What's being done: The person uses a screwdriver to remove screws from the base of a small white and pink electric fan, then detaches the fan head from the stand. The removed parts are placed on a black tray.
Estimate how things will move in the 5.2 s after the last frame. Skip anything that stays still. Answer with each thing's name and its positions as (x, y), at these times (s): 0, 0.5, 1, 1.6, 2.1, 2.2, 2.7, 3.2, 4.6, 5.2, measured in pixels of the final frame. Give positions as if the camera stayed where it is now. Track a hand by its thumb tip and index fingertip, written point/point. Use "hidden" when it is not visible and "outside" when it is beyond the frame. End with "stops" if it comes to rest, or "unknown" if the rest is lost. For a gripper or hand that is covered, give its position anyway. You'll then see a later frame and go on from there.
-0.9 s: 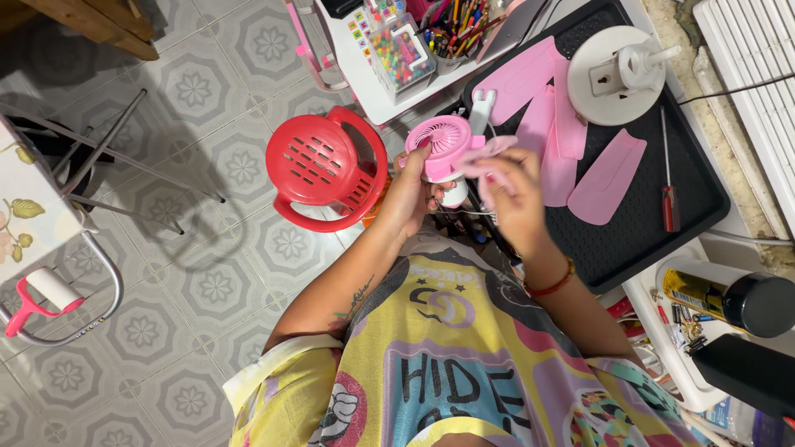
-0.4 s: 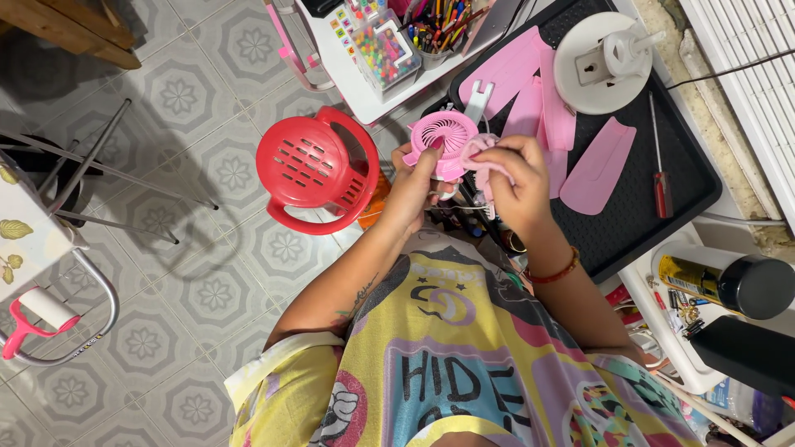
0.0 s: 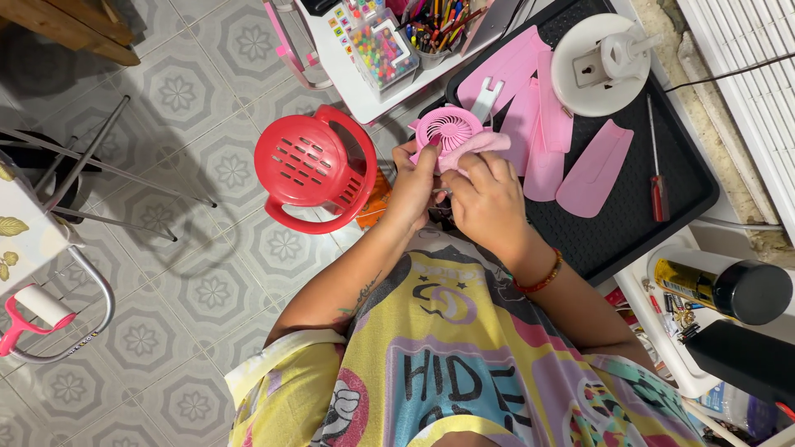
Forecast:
pink and white fan head with arm: (447, 135) (440, 131) (435, 137) (435, 137) (455, 142) (459, 141) (527, 134) (449, 160) (418, 175) (415, 183)
pink cleaning cloth: (473, 149) (461, 146) (469, 130) (460, 143) (487, 123) (492, 125) (585, 90) (496, 151) (452, 147) (440, 157)
left hand: (435, 141)/(424, 144) (430, 136)/(421, 145) (412, 134)/(441, 156) (414, 137)/(433, 160) (439, 140)/(444, 158) (446, 141)/(438, 155) (465, 172)/(448, 117) (444, 190)/(430, 136) (421, 191)/(399, 145) (424, 203)/(405, 153)
right hand: (461, 189)/(447, 174) (462, 192)/(451, 174) (467, 179)/(454, 155) (457, 182)/(439, 169) (457, 177)/(487, 128) (449, 182)/(492, 122) (508, 173)/(566, 97) (479, 158)/(473, 139) (461, 170)/(453, 153) (463, 183)/(445, 166)

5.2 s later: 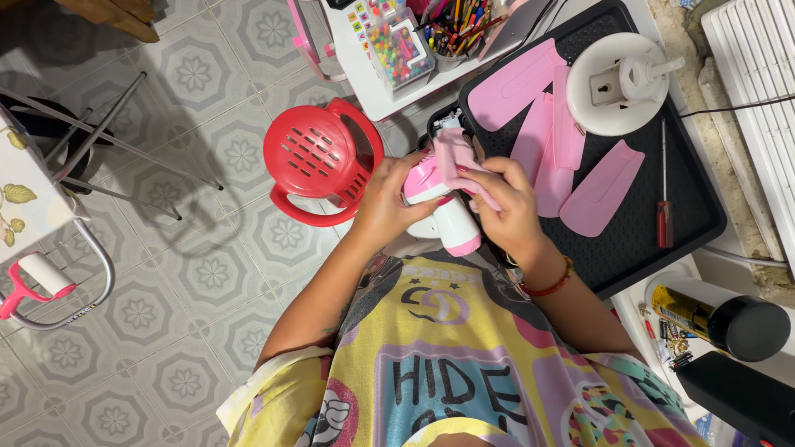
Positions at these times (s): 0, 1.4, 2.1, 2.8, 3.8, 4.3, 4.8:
pink and white fan head with arm: (430, 185) (435, 164) (439, 168) (447, 148) (419, 91) (439, 111) (406, 117)
pink cleaning cloth: (458, 161) (516, 141) (483, 164) (470, 169) (476, 172) (443, 178) (438, 205)
left hand: (437, 205)/(423, 154) (444, 178)/(409, 136) (437, 187)/(416, 137) (461, 153)/(416, 126) (413, 148)/(436, 170) (392, 167)/(386, 161) (433, 140)/(453, 142)
right hand: (479, 190)/(463, 171) (524, 161)/(524, 136) (505, 172)/(487, 154) (451, 215)/(470, 160) (488, 169)/(465, 159) (474, 167)/(449, 157) (460, 184)/(431, 190)

